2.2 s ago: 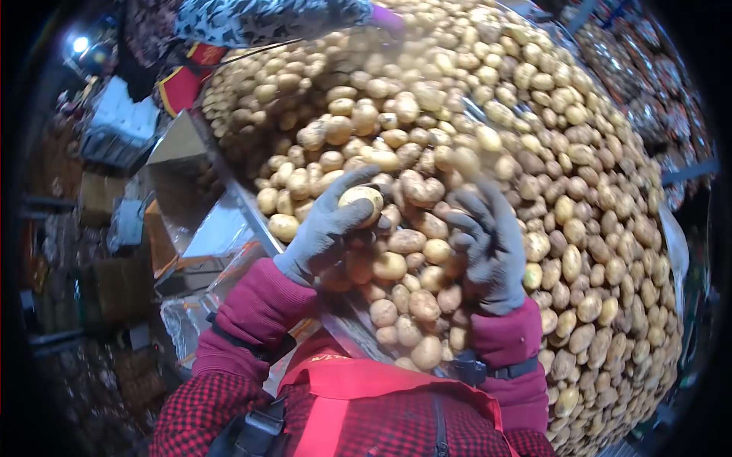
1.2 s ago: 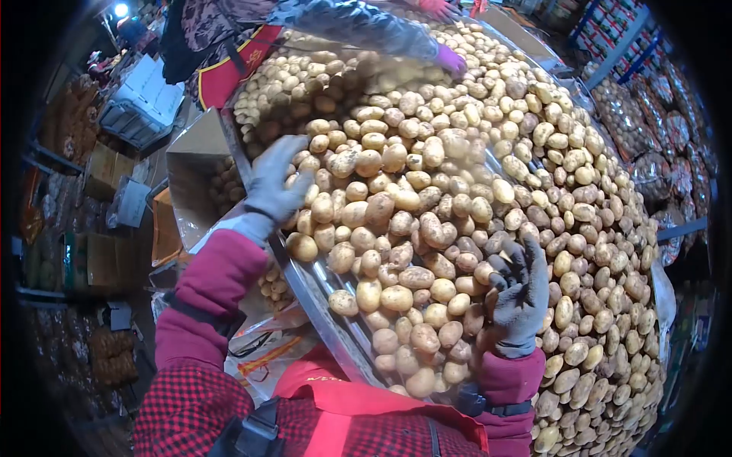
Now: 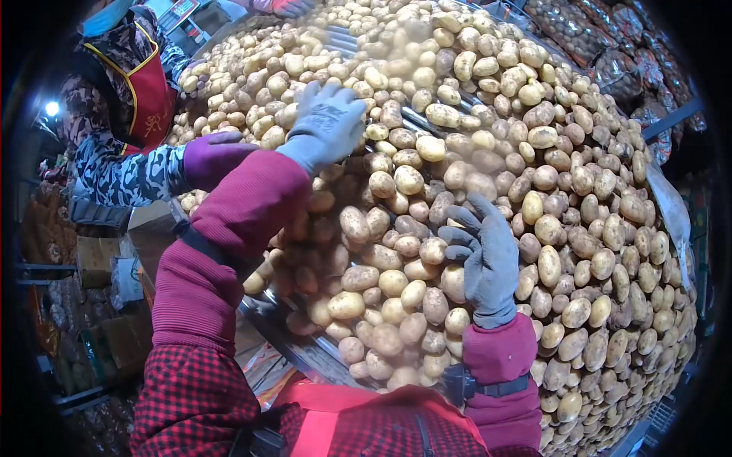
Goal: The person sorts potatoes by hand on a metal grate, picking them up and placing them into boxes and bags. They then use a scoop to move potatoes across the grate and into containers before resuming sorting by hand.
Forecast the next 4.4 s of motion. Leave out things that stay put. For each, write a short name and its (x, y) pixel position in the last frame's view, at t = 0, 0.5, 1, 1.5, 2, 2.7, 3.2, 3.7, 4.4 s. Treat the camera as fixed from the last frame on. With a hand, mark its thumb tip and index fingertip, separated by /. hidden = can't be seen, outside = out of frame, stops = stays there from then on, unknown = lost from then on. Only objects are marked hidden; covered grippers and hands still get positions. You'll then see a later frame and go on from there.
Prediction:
blemished yellow potato: (375, 131) (375, 131) (385, 120) (486, 241) (484, 239) (483, 238) (483, 237) (480, 239) (380, 262)
left hand: (358, 124)/(357, 112) (377, 146)/(388, 130) (383, 139)/(391, 112) (389, 248)/(411, 213) (304, 198)/(308, 181) (313, 196)/(322, 175) (237, 213)/(231, 189) (291, 223)/(310, 204) (352, 286)/(349, 227)

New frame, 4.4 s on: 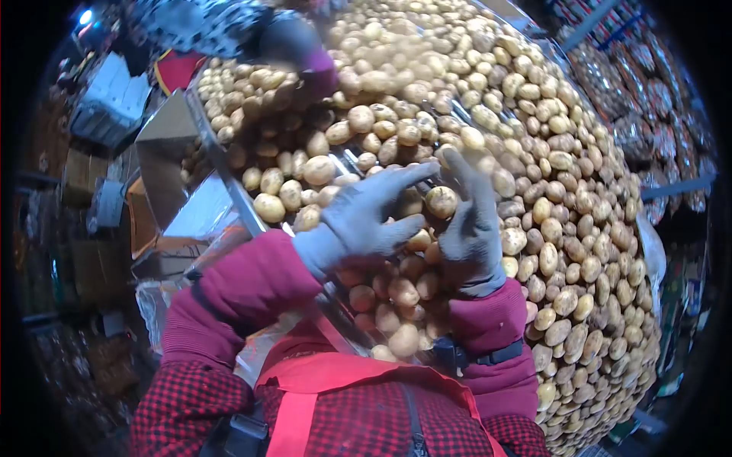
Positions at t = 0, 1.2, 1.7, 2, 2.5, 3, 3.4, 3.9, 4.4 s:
blemished yellow potato: (441, 202) (245, 292) (200, 310) (209, 347) (218, 378) hidden hidden hidden hidden
yellow potato: (408, 202) (235, 268) (191, 292) (198, 337) (207, 368) (221, 376) (180, 316) hidden hidden
left hand: (409, 218)/(423, 166) (227, 275)/(250, 255) (180, 296)/(196, 279) (198, 335)/(198, 328) (213, 368)/(203, 361) (210, 366)/(212, 359) (166, 306)/(166, 297) (197, 229)/(174, 206) (320, 264)/(346, 230)
right hand: (460, 195)/(463, 154) (267, 271)/(264, 243) (305, 265)/(293, 253) (307, 263)/(298, 248) (320, 257)/(306, 243) (313, 259)/(306, 243) (305, 261)/(296, 251) (353, 276)/(343, 262) (467, 293)/(460, 265)

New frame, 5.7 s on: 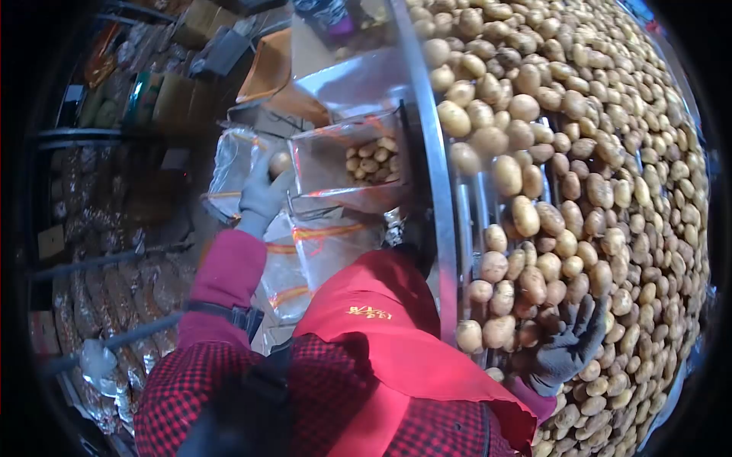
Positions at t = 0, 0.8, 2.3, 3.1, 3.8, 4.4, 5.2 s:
round brown potato: hidden hidden (598, 353) (582, 343) (604, 297) (627, 303) (626, 301)
left hand: (292, 180)/(281, 159) (509, 226)/(550, 211) (500, 334)/(534, 335) (520, 256)/(540, 242) (611, 305)/(645, 277) (643, 210)/(648, 196) (636, 190)/(653, 203)
right hand: (591, 323)/(605, 297) (601, 329)/(599, 298) (618, 363)/(621, 328) (574, 342)/(611, 323) (617, 300)/(620, 268) (650, 310)/(650, 274) (648, 308)/(648, 273)

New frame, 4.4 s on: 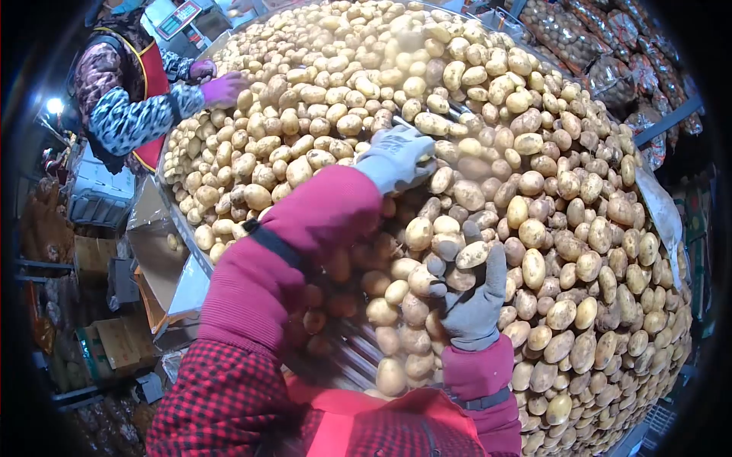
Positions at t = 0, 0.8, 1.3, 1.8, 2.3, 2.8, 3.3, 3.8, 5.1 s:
round brown potato: (461, 278) (459, 276) (462, 266) (463, 250) (460, 256) (460, 256) (459, 253) (460, 252) (451, 254)
small oval yellow potato: hidden hidden (413, 150) (473, 289) stops
greenish potato: hidden hidden hidden hidden hidden hidden (394, 142) (483, 265) (476, 266)
left hand: (431, 168)/(428, 149) (404, 166)/(434, 151) (407, 168)/(435, 150) (435, 187)/(456, 152) (402, 185)/(408, 167) (401, 161)/(416, 147) (396, 149)/(405, 138) (417, 175)/(433, 152) (359, 143)/(359, 133)
right hand: (502, 249)/(466, 226) (498, 249)/(465, 226) (491, 249)/(472, 218) (487, 256)/(476, 231) (497, 251)/(470, 224) (501, 257)/(474, 226) (468, 268)/(475, 226) (477, 266)/(476, 227) (494, 257)/(466, 233)

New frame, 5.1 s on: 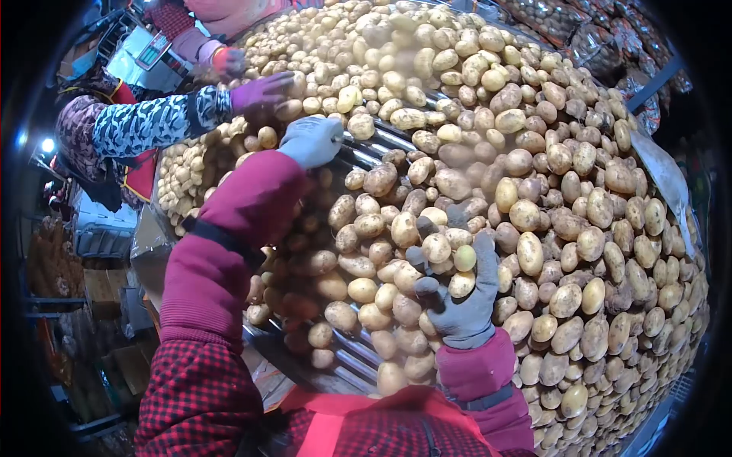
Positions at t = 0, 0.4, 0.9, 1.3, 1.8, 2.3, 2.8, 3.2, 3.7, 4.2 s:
oval tan potato: hidden hidden hidden hidden hidden (450, 263) (455, 269) (452, 278) (450, 275) (439, 275)
left hand: (335, 146)/(335, 136) (361, 96)/(365, 88) (377, 110)/(378, 102) (376, 114)/(377, 105) (439, 217)/(449, 203) (423, 301)/(454, 279) (361, 142)/(365, 115) (340, 103)/(330, 99) (357, 120)/(345, 110) (375, 132)/(378, 121)
right hand: (482, 246)/(450, 223) (483, 242)/(448, 215) (485, 240)/(447, 216) (478, 242)/(442, 213) (424, 271)/(456, 226) (441, 263)/(472, 225) (498, 235)/(452, 212) (491, 239)/(449, 216) (487, 242)/(446, 215) (486, 240)/(441, 215)

